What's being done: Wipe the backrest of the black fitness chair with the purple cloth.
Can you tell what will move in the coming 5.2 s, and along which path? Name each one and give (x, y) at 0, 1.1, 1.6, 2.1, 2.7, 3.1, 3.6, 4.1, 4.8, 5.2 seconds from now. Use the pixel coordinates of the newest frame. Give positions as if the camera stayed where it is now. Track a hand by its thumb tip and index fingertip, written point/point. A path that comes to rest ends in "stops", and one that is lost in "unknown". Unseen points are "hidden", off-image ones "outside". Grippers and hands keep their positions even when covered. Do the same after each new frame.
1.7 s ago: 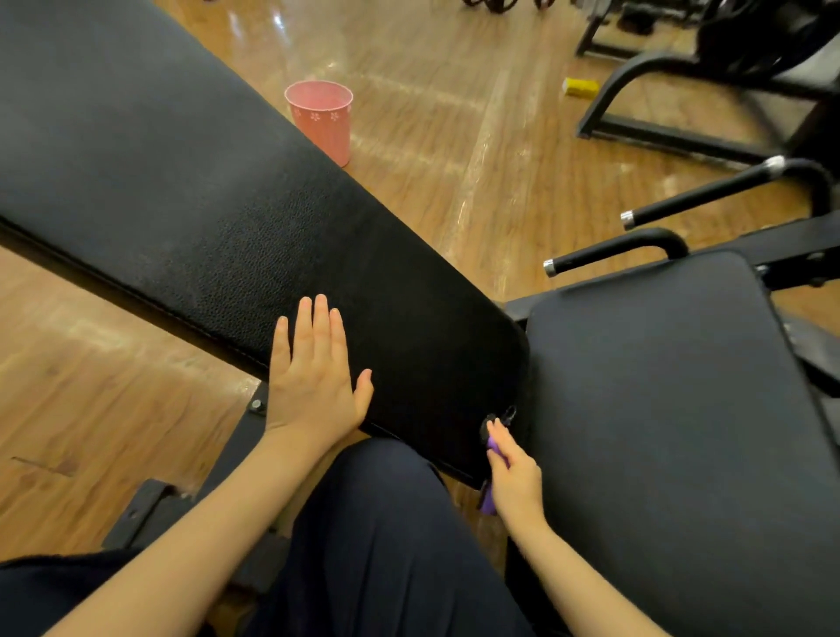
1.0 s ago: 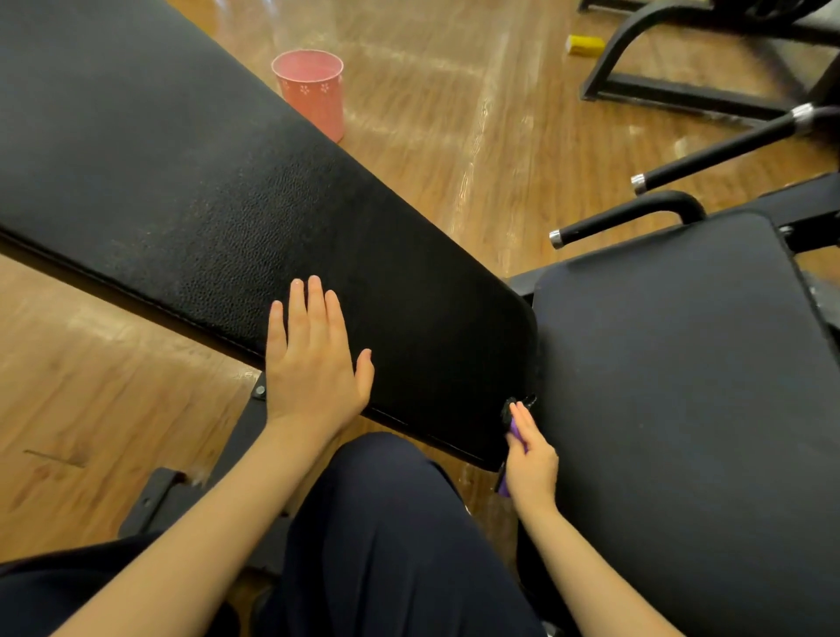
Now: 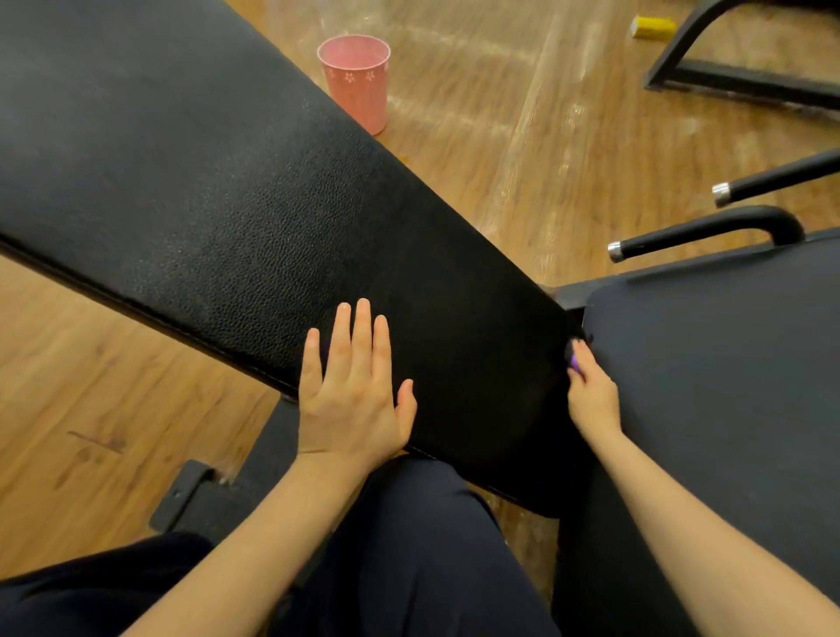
purple cloth with black trim: (575, 360) (515, 456) (447, 428) (319, 354) (16, 201) outside outside (121, 200) (312, 317) (424, 376)
left hand: (391, 373)/(359, 315) (346, 411)/(314, 325) (283, 385)/(188, 274) (138, 331)/outside (63, 262)/outside (65, 262)/outside (65, 261)/outside (59, 257)/outside (140, 256)/outside (234, 320)/(100, 248)
right hand: (572, 369)/(574, 341) (499, 464)/(503, 419) (427, 452)/(410, 406) (301, 386)/(268, 340) outside outside outside (110, 233)/(53, 156) (286, 338)/(268, 277) (415, 399)/(400, 348)

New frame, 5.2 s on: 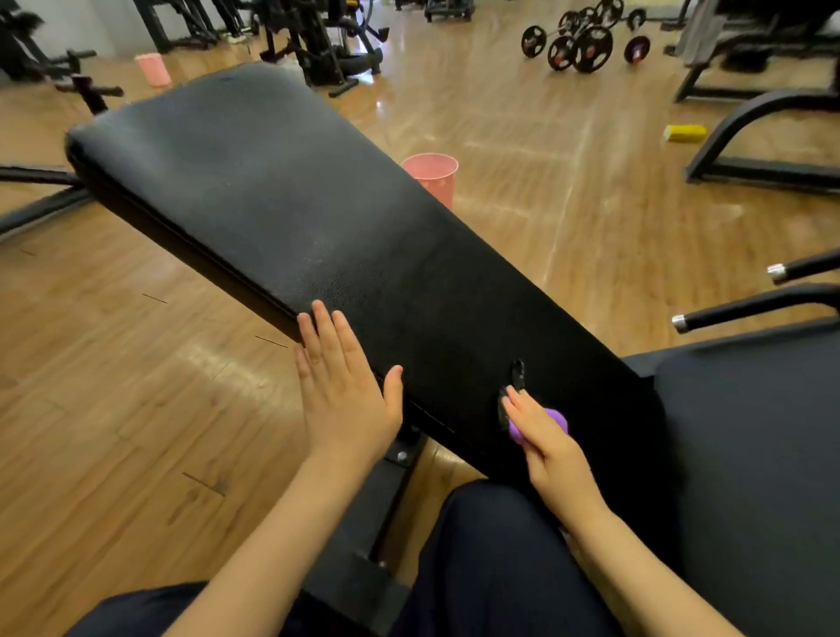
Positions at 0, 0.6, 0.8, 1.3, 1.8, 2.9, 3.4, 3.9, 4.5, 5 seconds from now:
purple cloth with black trim: (528, 419) (587, 458) (635, 498) (522, 382) (544, 405) (308, 202) (318, 216) (248, 146) (183, 78) (279, 156)
left hand: (393, 364)/(324, 310) (407, 370)/(340, 324) (409, 367)/(342, 321) (408, 370)/(342, 325) (407, 372)/(343, 323) (329, 301)/(235, 255) (298, 271)/(205, 236) stops
right hand: (520, 439)/(508, 394) (575, 471)/(567, 434) (636, 513)/(631, 476) (508, 387)/(504, 354) (534, 418)/(526, 377) (311, 218)/(284, 185) (315, 229)/(297, 200) (246, 163)/(219, 124) (198, 89)/(170, 59) (289, 169)/(270, 136)

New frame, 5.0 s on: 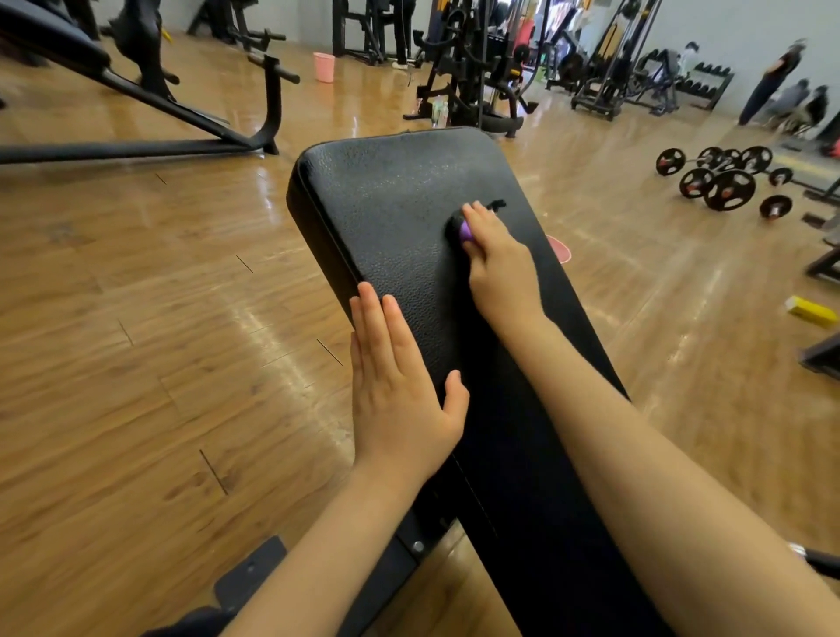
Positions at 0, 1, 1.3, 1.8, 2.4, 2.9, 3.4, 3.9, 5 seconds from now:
purple cloth with black trim: (467, 230) (595, 451) (625, 472) outside outside (698, 596) (700, 548) (747, 635) (603, 387)
left hand: (449, 367)/(380, 295) (477, 414)/(437, 339) (477, 413)/(439, 339) (516, 475)/(493, 395) (522, 490)/(507, 412) (539, 488)/(508, 412) (541, 487)/(508, 411) (537, 487)/(508, 411) (529, 432)/(493, 358)
right hand: (472, 246)/(467, 208) (586, 461)/(588, 418) (617, 475)/(627, 440) outside/(707, 612) outside (695, 606)/(705, 573) (702, 548)/(704, 533) outside/(745, 624) (600, 403)/(599, 368)

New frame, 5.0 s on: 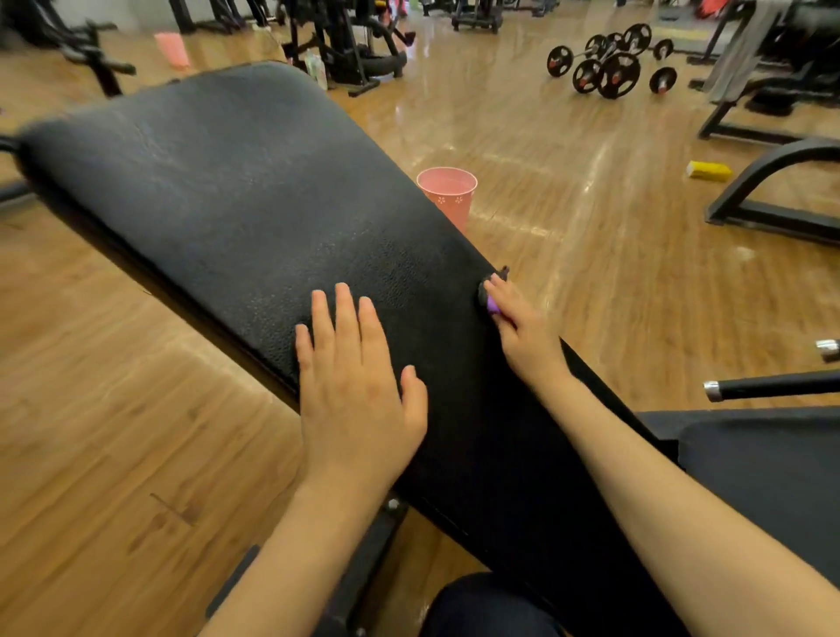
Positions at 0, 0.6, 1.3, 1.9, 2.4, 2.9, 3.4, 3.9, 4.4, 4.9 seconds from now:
purple cloth with black trim: (492, 298) (486, 309) (415, 238) (392, 210) (296, 86) (384, 171) (341, 118) (423, 206) (258, 188) (98, 109)
left hand: (398, 367)/(348, 305) (370, 361)/(321, 303) (371, 361)/(322, 302) (254, 294)/(155, 247) (256, 296)/(162, 244) (258, 295)/(165, 246) (259, 295)/(165, 244) (257, 294)/(165, 248) (255, 299)/(166, 248) (260, 312)/(110, 246)
right hand: (493, 314)/(484, 281) (477, 323)/(468, 283) (414, 255)/(397, 222) (395, 229)/(381, 194) (308, 106)/(282, 64) (390, 189)/(376, 155) (348, 138)/(330, 101) (421, 216)/(413, 189) (259, 212)/(217, 165) (117, 120)/(61, 81)

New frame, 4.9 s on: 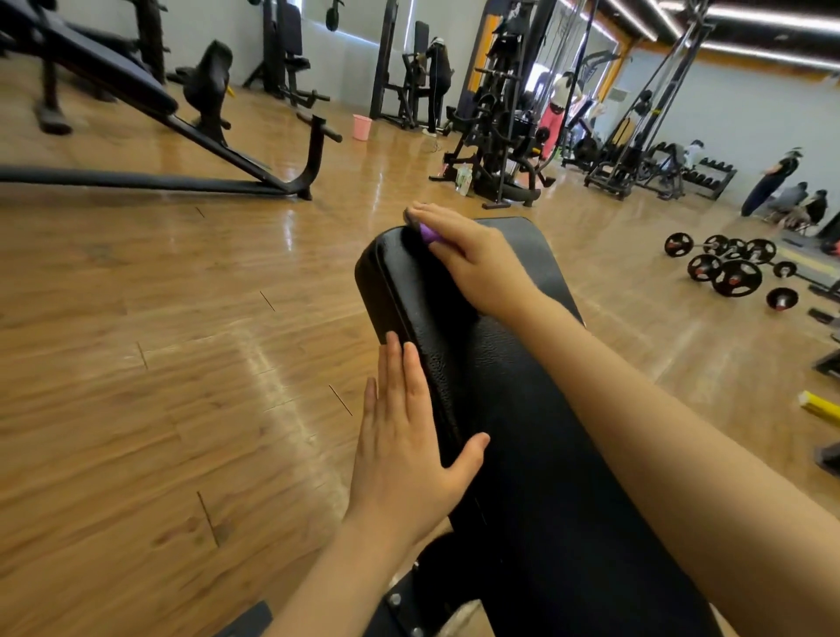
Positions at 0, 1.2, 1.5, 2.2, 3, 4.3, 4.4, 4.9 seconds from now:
purple cloth with black trim: (425, 230) (504, 206) (490, 210) (380, 252) (408, 307) (446, 380) (459, 396) (492, 480)
left hand: (484, 432)/(406, 336) (477, 458)/(403, 347) (476, 449)/(392, 346) (473, 441)/(399, 348) (470, 473)/(375, 373) (444, 487)/(364, 365) (426, 487)/(367, 357) (423, 494)/(398, 360)
right hand: (434, 242)/(413, 206) (498, 207)/(493, 209) (483, 212)/(476, 204) (377, 261)/(363, 247) (399, 347)/(380, 346) (441, 432)/(413, 424) (448, 450)/(416, 431) (447, 538)/(444, 508)

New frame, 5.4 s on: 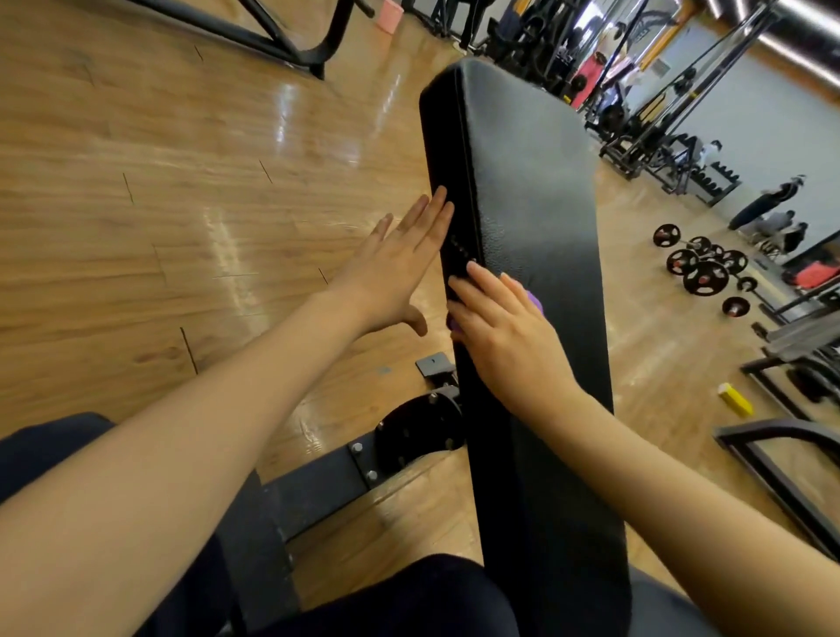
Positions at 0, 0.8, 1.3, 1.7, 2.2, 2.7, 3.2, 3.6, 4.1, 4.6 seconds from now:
purple cloth with black trim: (499, 305) (513, 394) (516, 497) (517, 444) (528, 529) (526, 596) (520, 387) (553, 520) (538, 621) (522, 571)
left hand: (431, 329)/(445, 195) (463, 380)/(461, 234) (450, 480)/(496, 349) (455, 454)/(496, 333) (455, 468)/(494, 365) (465, 465)/(501, 368) (465, 464)/(502, 369) (466, 468)/(500, 370) (461, 467)/(499, 369) (455, 461)/(498, 368)
right hand: (466, 324)/(454, 307) (470, 404)/(468, 363) (484, 520)/(489, 473) (482, 465)/(473, 418) (499, 538)/(506, 498) (487, 605)/(502, 563) (528, 397)/(539, 350) (564, 519)/(580, 482) (508, 617)/(547, 572) (503, 619)/(483, 567)

